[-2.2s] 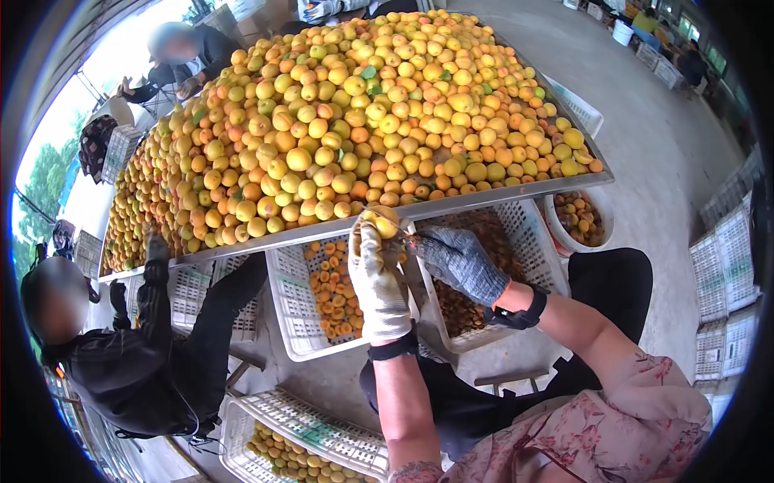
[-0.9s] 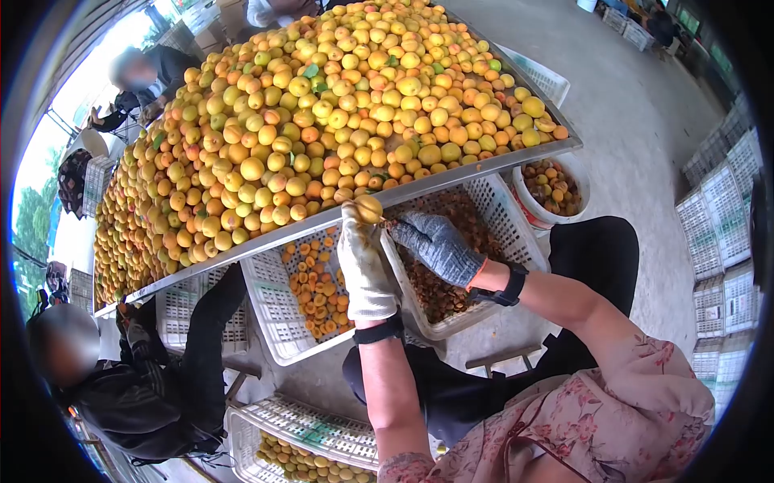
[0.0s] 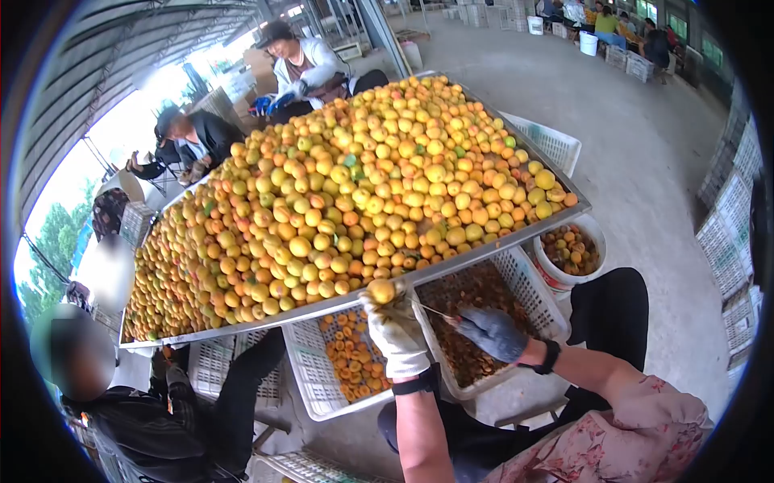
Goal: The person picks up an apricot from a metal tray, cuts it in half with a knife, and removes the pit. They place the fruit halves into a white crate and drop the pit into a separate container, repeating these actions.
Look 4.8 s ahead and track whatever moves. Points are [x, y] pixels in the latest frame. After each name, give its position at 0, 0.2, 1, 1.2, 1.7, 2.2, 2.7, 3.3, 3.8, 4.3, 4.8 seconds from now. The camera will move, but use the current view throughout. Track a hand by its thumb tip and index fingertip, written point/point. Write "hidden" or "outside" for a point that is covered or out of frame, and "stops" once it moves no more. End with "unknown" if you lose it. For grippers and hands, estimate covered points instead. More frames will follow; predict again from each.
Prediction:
curved knife with red handle: [447, 318] [465, 271] [421, 272] [420, 252] [420, 249] [437, 241] [454, 226] [455, 237] [479, 217] [493, 242] [481, 203]
yellow-orange apricot: [381, 291] [432, 293] [422, 294] [420, 294] [422, 286] [402, 306] [435, 302] [444, 297] [451, 293] hidden hidden
left hand: [364, 298]/[381, 284] [431, 294]/[422, 283] [415, 289]/[421, 276] [397, 291]/[426, 287] [355, 312]/[343, 308] [399, 304]/[407, 293] [409, 298]/[431, 295] [434, 287]/[434, 290] [427, 277]/[443, 285] [419, 278]/[422, 279] [418, 286]/[413, 279]
right hand: [462, 326]/[461, 318] [471, 283]/[463, 285] [412, 283]/[425, 271] [419, 261]/[419, 267] [417, 264]/[408, 260] [428, 247]/[426, 251] [439, 230]/[426, 238] [430, 244]/[426, 241] [462, 222]/[464, 232] [479, 250]/[475, 252] [493, 210]/[487, 201]

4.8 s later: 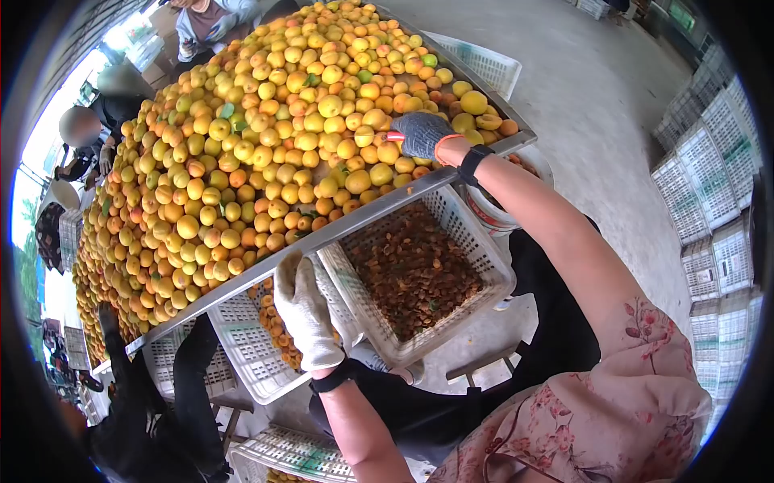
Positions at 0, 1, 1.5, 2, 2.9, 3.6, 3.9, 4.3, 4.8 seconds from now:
curved knife with red handle: [389, 136] [355, 205] [347, 234] [347, 268] [326, 264] [324, 267] [325, 260] [323, 260] [371, 233]
yellow apricot: hidden [329, 250] [300, 254] [304, 250] [295, 252] [301, 260] [301, 252] [300, 255] [297, 260]
left hand: [305, 264]/[300, 253] [306, 267]/[309, 247] [293, 269]/[291, 240] [295, 266]/[292, 239] [273, 263]/[286, 237] [276, 270]/[291, 242] [278, 262]/[295, 245] [274, 261]/[290, 244] [269, 268]/[286, 250]
right hand: [405, 144]/[398, 133] [348, 254]/[327, 227] [354, 259]/[352, 239] [359, 284]/[358, 269] [337, 275]/[338, 269] [331, 275]/[336, 276] [332, 271]/[333, 262] [332, 267]/[334, 258] [374, 251]/[369, 251]

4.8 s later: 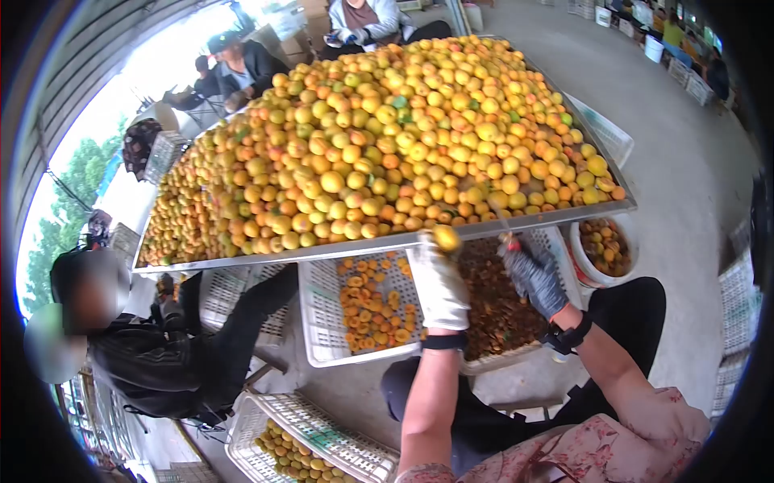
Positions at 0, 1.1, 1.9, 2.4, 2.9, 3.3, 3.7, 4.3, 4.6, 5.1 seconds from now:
curved knife with red handle: [509, 238] [506, 196] [452, 179] [454, 189] [461, 201] [474, 186] [477, 186] [491, 184] [491, 189] [508, 200]
yellow apricot: [445, 239] [496, 229] [423, 270] [431, 267] [434, 262] [440, 262] [441, 264] [448, 261] [455, 260] [460, 261]
left hand: [421, 236]/[436, 228] [431, 239]/[468, 244] [398, 262]/[426, 252] [399, 255]/[423, 254] [407, 248]/[425, 246] [415, 249]/[430, 243] [420, 249]/[430, 248] [423, 245]/[440, 243] [436, 247]/[451, 249] [465, 247]/[470, 245]
right hand: [507, 253]/[502, 252] [502, 206]/[490, 208] [445, 168]/[430, 186] [444, 189]/[441, 209] [456, 205]/[443, 213] [465, 194]/[454, 205] [472, 183]/[461, 203] [484, 187]/[472, 197] [490, 176]/[478, 200] [507, 182]/[498, 199]

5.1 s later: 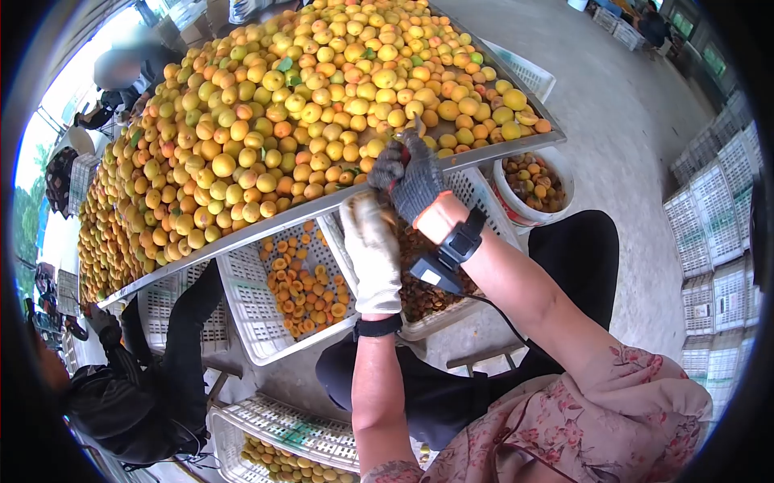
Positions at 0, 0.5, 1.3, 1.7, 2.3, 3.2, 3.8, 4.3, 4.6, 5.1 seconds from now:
curved knife with red handle: [409, 145] [371, 208] [406, 136] [426, 121] [411, 132] [385, 212] [388, 212] [358, 220] stops
yellow apricot: hidden hidden hidden [406, 158] [385, 159] [340, 193] [350, 195] [330, 203] [328, 200] [331, 207]
left hand: [365, 207]/[372, 203] [335, 207]/[360, 193] [353, 227]/[337, 223] [354, 202]/[364, 184] [348, 195]/[355, 180] [322, 209]/[329, 180] [336, 207]/[341, 183] [310, 218]/[327, 188] [304, 215]/[329, 198] [310, 210]/[330, 194]
right hand: [405, 125]/[397, 145] [378, 217]/[379, 204] [420, 149]/[425, 133] [421, 147]/[415, 142] [401, 154]/[395, 152] [401, 226]/[392, 216] [399, 225]/[395, 220] [364, 231]/[363, 219] [360, 229]/[360, 221] [359, 230]/[359, 226]

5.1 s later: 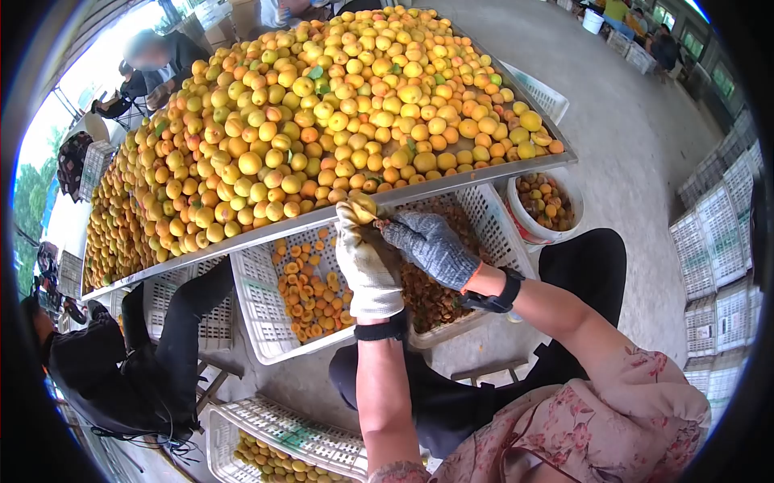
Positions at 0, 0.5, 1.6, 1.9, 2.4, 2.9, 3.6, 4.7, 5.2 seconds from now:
curved knife with red handle: [380, 223] [389, 218] [414, 183] [388, 189] [430, 152] [388, 187] [449, 146] [465, 165] [415, 219]
yellow apricot: [360, 209] [366, 206] hidden hidden [425, 190] [389, 224] [406, 231] hidden hidden
left hand: [341, 210]/[359, 196] [338, 208]/[354, 191] [411, 211]/[399, 195] [381, 224]/[379, 213] [358, 218]/[389, 211] [373, 229]/[381, 215] [372, 216]/[394, 210] [412, 205]/[418, 212] [393, 213]/[394, 209]
right hand: [386, 231]/[385, 229] [394, 227]/[392, 218] [405, 190]/[404, 201] [382, 200]/[397, 201] [433, 162]/[414, 165] [386, 191]/[375, 195] [434, 150]/[422, 159] [452, 154]/[454, 175] [424, 235]/[419, 211]

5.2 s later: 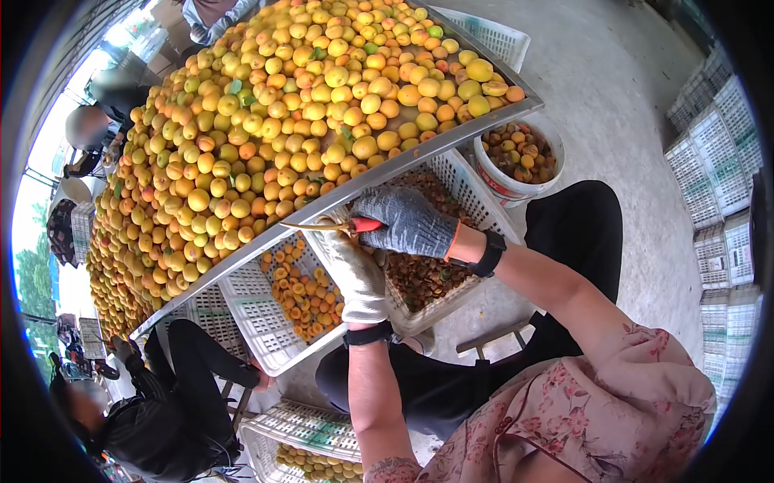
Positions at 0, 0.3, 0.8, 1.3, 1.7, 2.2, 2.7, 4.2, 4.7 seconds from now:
curved knife with red handle: [351, 226] [352, 237] [406, 143] [369, 129] [328, 172] [306, 184] [334, 247] [330, 234] [335, 235]
yellow-orange apricot: hidden hidden hidden hidden [314, 214] [306, 231] [290, 229] [306, 225] [305, 224]
left hand: [328, 223]/[338, 212] [319, 229]/[342, 226] [255, 258]/[295, 248] [279, 248]/[257, 245] [285, 233]/[293, 198] [279, 242]/[288, 213] [269, 248]/[281, 222] [292, 230]/[301, 218] [271, 241]/[293, 215]
right hand: [364, 240]/[353, 216] [365, 246]/[355, 222] [396, 168]/[406, 154] [384, 144]/[387, 131] [323, 219]/[310, 193] [298, 209]/[308, 207] [348, 257]/[345, 242] [338, 239]/[343, 248] [344, 241]/[347, 249]

